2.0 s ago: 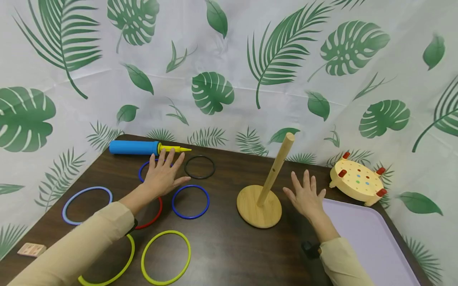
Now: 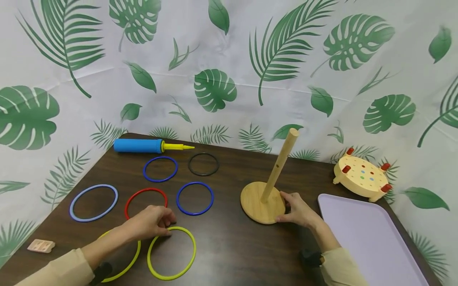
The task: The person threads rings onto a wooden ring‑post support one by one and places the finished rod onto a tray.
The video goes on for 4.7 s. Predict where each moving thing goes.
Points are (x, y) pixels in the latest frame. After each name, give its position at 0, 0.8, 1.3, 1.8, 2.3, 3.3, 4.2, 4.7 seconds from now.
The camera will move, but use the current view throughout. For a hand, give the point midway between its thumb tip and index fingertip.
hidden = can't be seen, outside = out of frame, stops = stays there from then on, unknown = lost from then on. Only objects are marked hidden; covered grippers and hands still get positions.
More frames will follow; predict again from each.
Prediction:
yellow ring: (172, 253) (178, 254) (214, 207) (262, 164) (292, 146) (261, 194) (264, 201) (265, 201)
left hand: (175, 231) (177, 230) (203, 190) (244, 151) (271, 136) (248, 185) (254, 189) (256, 190)

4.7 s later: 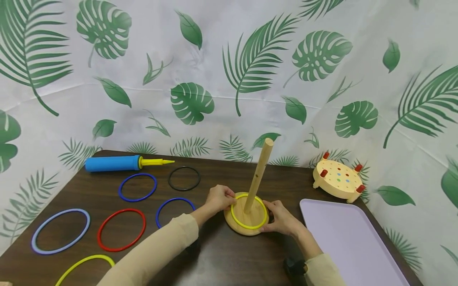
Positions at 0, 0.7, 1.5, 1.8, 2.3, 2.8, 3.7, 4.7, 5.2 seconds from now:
yellow ring: (84, 283) (84, 283) (84, 283) (84, 283) (84, 283) (81, 285) (93, 284) (180, 209) (240, 164)
left hand: (238, 200) (224, 204) (146, 227) (119, 236) (96, 248) (90, 256) (92, 262) (165, 197) (217, 157)

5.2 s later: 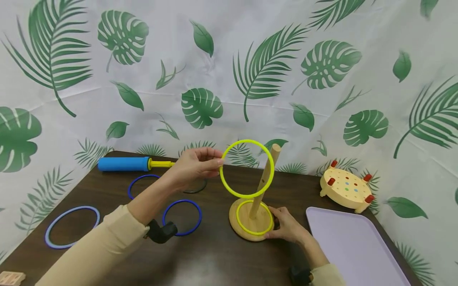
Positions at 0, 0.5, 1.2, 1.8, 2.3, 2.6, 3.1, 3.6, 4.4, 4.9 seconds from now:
yellow ring: (247, 168) (276, 163) (253, 207) (255, 214) stops
left hand: (224, 161) (253, 159) (238, 200) (241, 206) (242, 207) (242, 208) (239, 205) (213, 199) (178, 203) (178, 204)

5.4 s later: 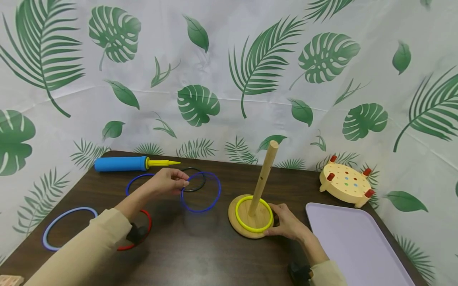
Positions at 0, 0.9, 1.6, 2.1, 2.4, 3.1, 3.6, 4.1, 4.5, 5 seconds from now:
dark blue ring: (200, 192) (265, 159) (255, 195) (252, 208) (254, 210) stops
left hand: (191, 182) (245, 152) (241, 188) (240, 199) (241, 201) (242, 202) (233, 200) (193, 197) (156, 201) (135, 207)

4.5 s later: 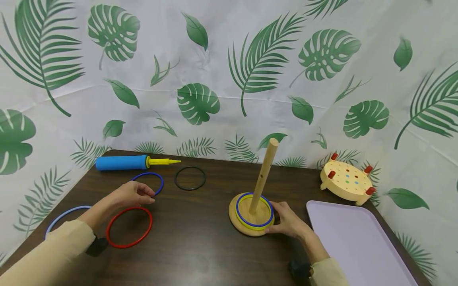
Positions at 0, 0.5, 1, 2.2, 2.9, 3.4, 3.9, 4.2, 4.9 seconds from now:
red ring: (130, 226) (129, 227) (135, 225) (219, 175) (270, 159) (256, 188) (255, 203) (255, 206) (256, 210)
left hand: (156, 200) (135, 206) (131, 210) (205, 164) (250, 152) (242, 181) (242, 194) (243, 196) (242, 199)

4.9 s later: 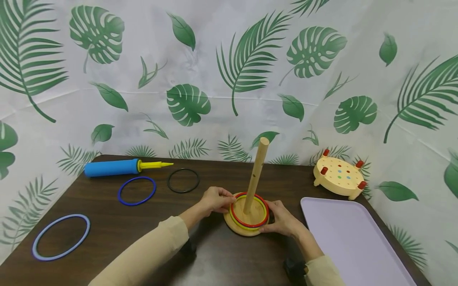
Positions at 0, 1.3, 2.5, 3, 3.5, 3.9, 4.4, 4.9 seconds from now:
light blue ring: (62, 237) (62, 237) (60, 233) (75, 228) (90, 224) (128, 198) (182, 167) (236, 160)
left hand: (235, 199) (142, 198) (72, 213) unknown

